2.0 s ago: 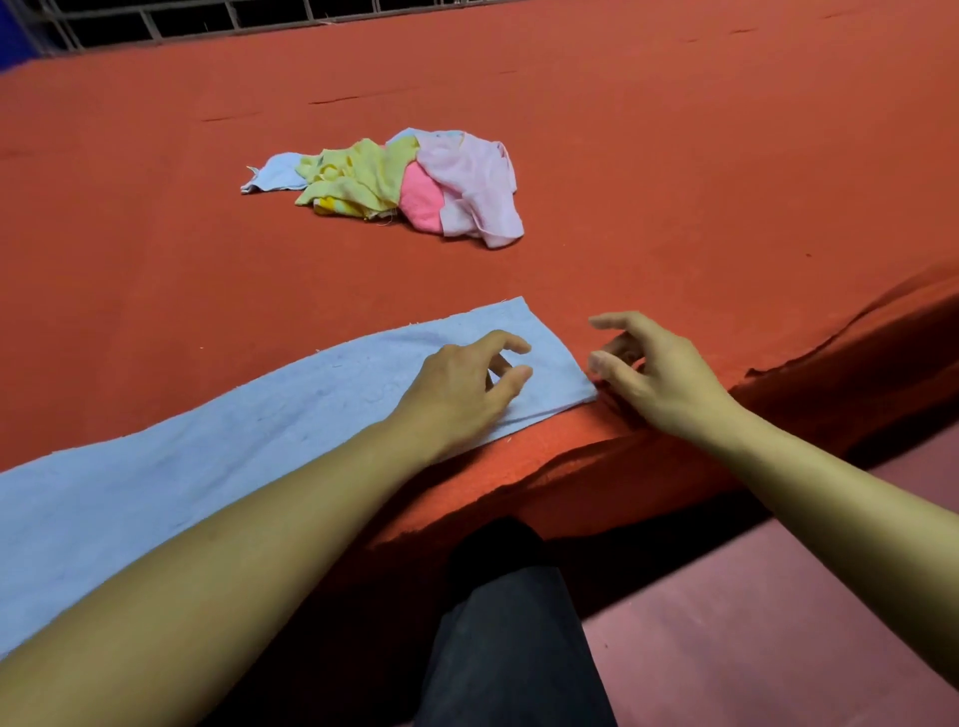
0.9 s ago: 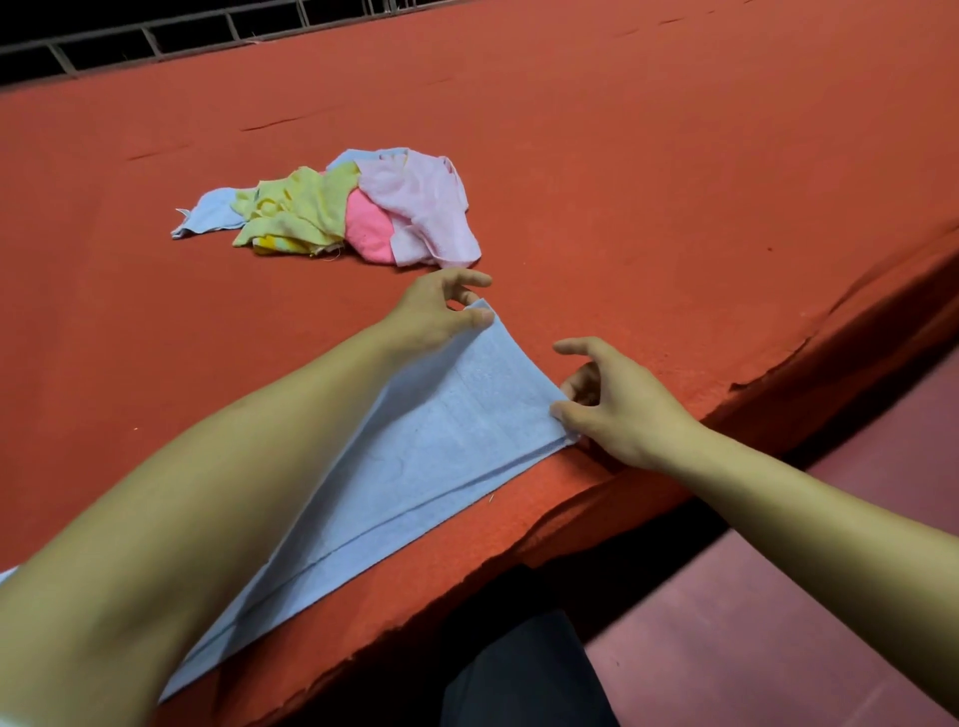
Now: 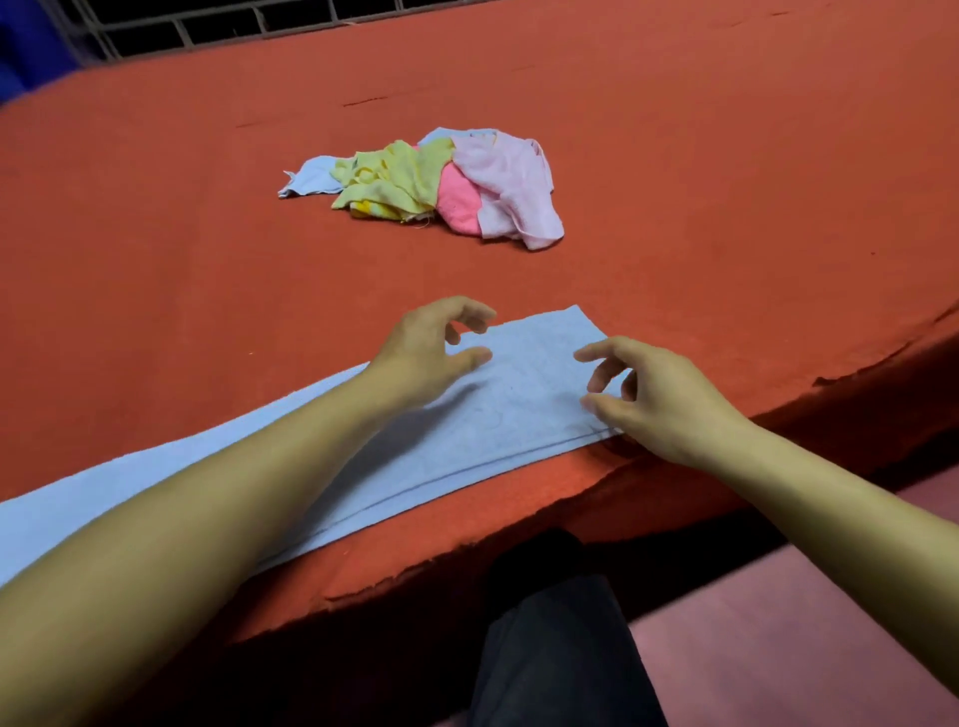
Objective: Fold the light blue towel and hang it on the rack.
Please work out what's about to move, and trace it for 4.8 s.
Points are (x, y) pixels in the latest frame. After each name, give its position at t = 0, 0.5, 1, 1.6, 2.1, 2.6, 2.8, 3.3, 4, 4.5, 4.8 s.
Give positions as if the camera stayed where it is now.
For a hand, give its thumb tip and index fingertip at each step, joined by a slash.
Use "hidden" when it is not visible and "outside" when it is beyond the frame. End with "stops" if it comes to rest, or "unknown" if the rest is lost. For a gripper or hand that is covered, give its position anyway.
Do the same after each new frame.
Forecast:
light blue towel: (367, 472) (330, 461) (327, 457) (303, 473) (298, 488) (278, 490) (281, 489) (214, 563) (294, 502) (356, 483) (310, 503)
left hand: (484, 355)/(493, 317) (286, 561)/(284, 523) (267, 542)/(278, 507) (211, 527)/(228, 497) outside outside outside outside outside outside (282, 511)/(297, 477)
right hand: (586, 401)/(573, 359) (417, 493)/(389, 473) (439, 470)/(406, 446) (378, 462)/(353, 442) (110, 469)/(85, 454) (180, 447)/(156, 411) (200, 443)/(173, 409) (160, 535)/(92, 499) (182, 594)/(112, 579) (234, 556)/(185, 517) (454, 406)/(424, 381)

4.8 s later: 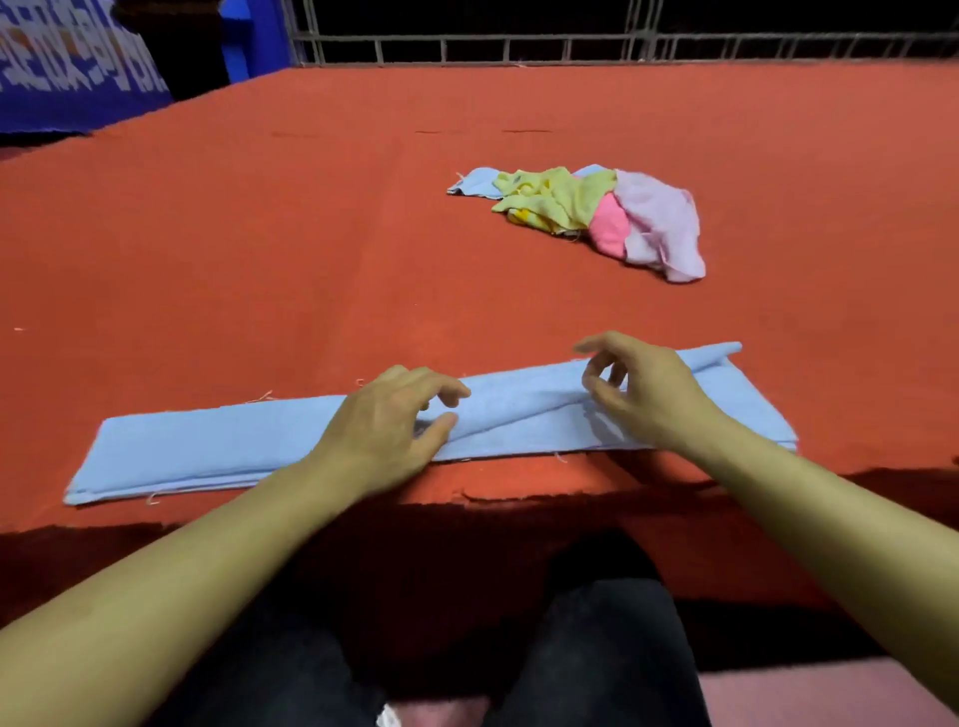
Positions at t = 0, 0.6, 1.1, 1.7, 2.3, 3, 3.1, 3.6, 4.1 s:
light blue towel: (472, 417) (510, 421) (523, 415) (471, 427) (471, 427) (471, 427) (471, 427) (425, 422) (511, 417)
left hand: (449, 416)/(462, 396) (509, 404)/(520, 382) (507, 438)/(526, 412) (470, 374)/(493, 369) (418, 431)/(415, 382) (354, 421)/(350, 378) (356, 421)/(350, 380) (559, 406)/(573, 376) (686, 380)/(699, 340)
right hand: (594, 381)/(574, 353) (730, 351)/(709, 320) (788, 431)/(773, 388) (681, 385)/(663, 370) (522, 416)/(514, 372) (607, 403)/(601, 368) (607, 404)/(601, 369) (720, 381)/(710, 349) (740, 364)/(726, 326)

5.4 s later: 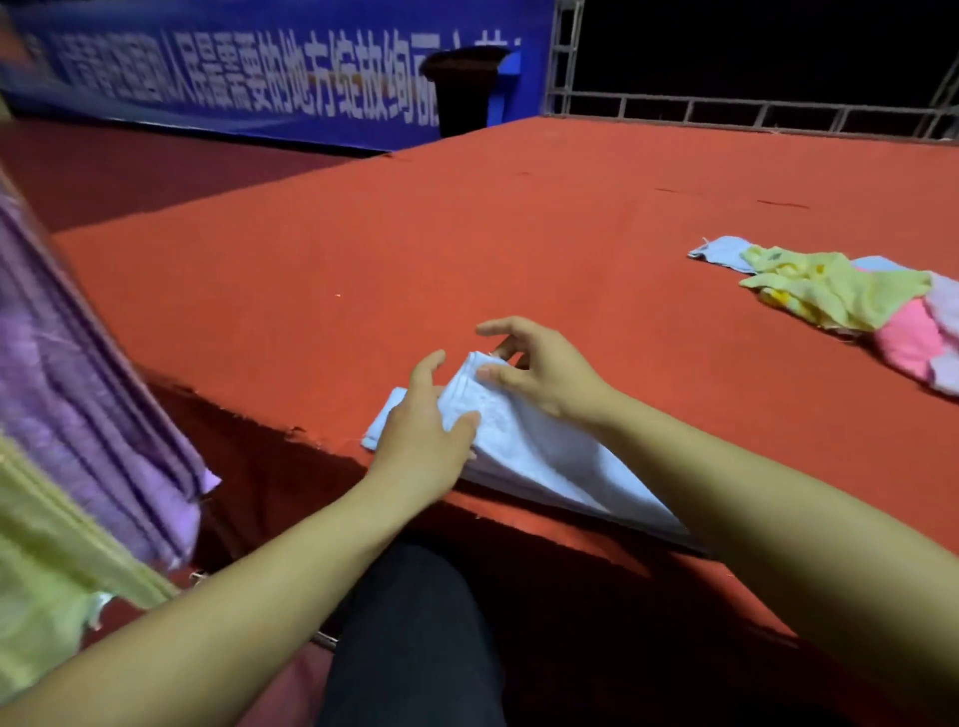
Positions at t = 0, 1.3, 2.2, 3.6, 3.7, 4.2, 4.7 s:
light blue towel: (547, 457) (532, 460) (512, 435) hidden hidden hidden outside
left hand: (468, 413)/(444, 348) (469, 440)/(479, 399) (689, 461)/(692, 440) unknown
right hand: (476, 371)/(475, 331) (602, 490)/(592, 432) (698, 476)/(695, 424) unknown

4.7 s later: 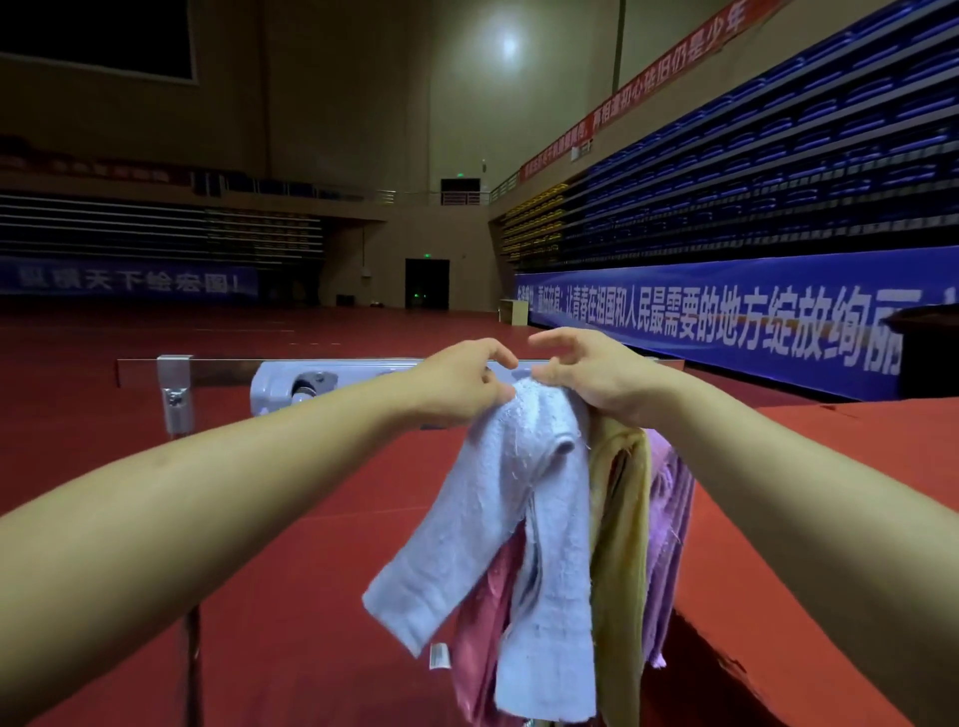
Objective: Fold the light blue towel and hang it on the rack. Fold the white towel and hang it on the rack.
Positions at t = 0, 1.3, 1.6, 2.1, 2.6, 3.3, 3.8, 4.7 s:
light blue towel: (517, 495) (542, 566) (550, 560) (549, 558) (557, 575) hidden hidden hidden
left hand: (508, 386)/(515, 365) (532, 462)/(528, 385) (561, 427)/(536, 354) (551, 444)/(521, 369) (551, 429)/(534, 372) outside unknown
right hand: (528, 374)/(526, 345) (554, 434)/(540, 376) (604, 354)/(558, 354) (585, 389)/(562, 368) (597, 391)/(572, 363) outside unknown

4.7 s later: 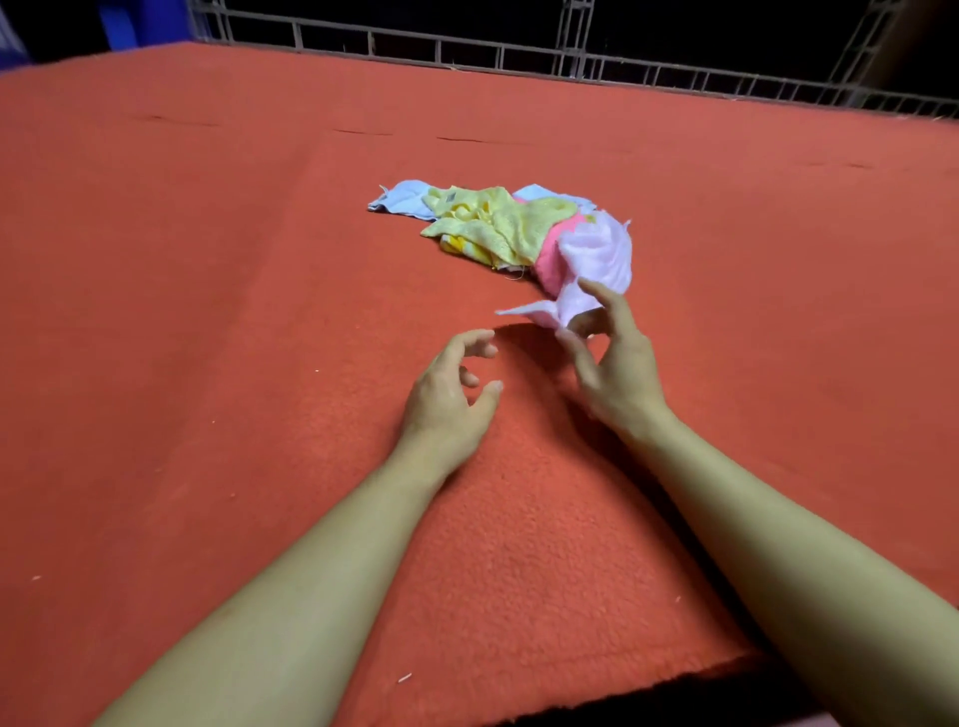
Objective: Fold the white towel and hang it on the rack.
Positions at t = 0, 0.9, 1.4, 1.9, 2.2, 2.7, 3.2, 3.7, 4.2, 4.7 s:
pinkish-white striped towel: (592, 270) (377, 549) (334, 516) (358, 381) (359, 389) (381, 361) (407, 367) (394, 385) (348, 426) (251, 463)
left hand: (499, 387)/(494, 335) (232, 586)/(217, 467) outside (141, 296)/(118, 268) (194, 314)/(184, 277) (346, 475)/(342, 400) (288, 445)/(291, 382) (201, 514)/(246, 428) outside/(74, 500) outside
right hand: (565, 334)/(579, 284) (340, 500)/(307, 371) (265, 457)/(236, 383) (297, 286)/(290, 250) (307, 300)/(306, 258) (363, 389)/(355, 346) (341, 441)/(322, 366) (306, 492)/(268, 415) (140, 622)/(64, 557) (11, 682)/outside

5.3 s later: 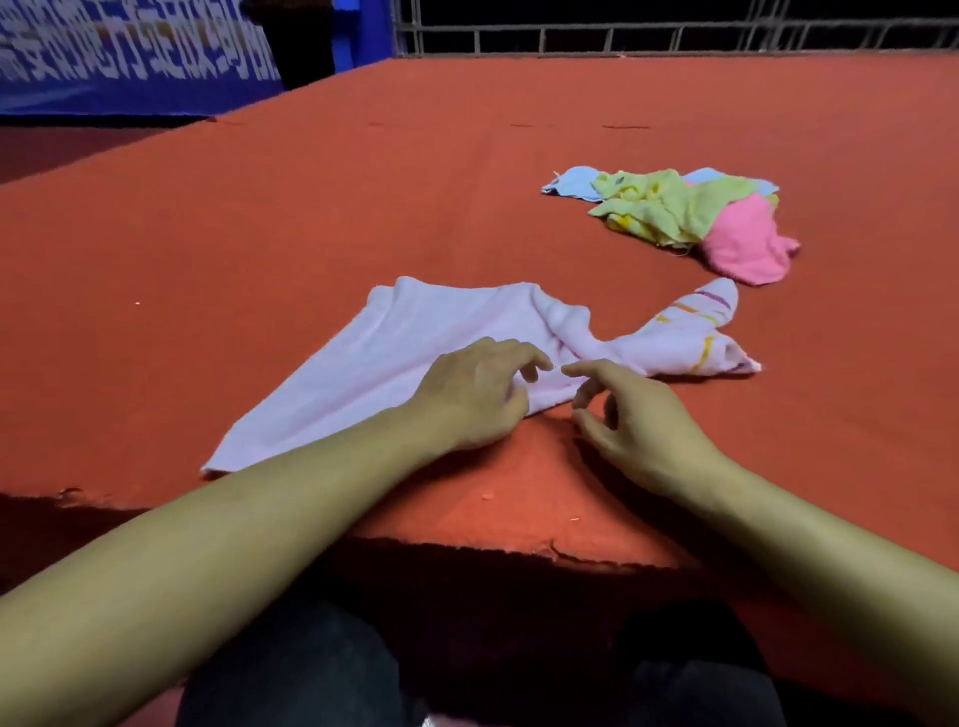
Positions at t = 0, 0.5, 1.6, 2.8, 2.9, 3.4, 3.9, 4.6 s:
pinkish-white striped towel: (479, 330) (487, 337) (523, 341) (640, 361) (612, 374) (554, 339) (509, 371) (566, 386)
left hand: (516, 389)/(546, 362) (641, 358)/(646, 322) (764, 357)/(780, 279) (812, 233)/(816, 194) (777, 250)/(770, 214) (771, 348)/(787, 310) (722, 432)/(727, 373) (809, 398)/(814, 376)
right hand: (578, 417)/(561, 374) (711, 378)/(737, 319) (811, 339)/(824, 261) (889, 259)/(921, 198) (841, 267)/(882, 236) (797, 398)/(813, 345) (771, 401)/(822, 334) (938, 505)/outside

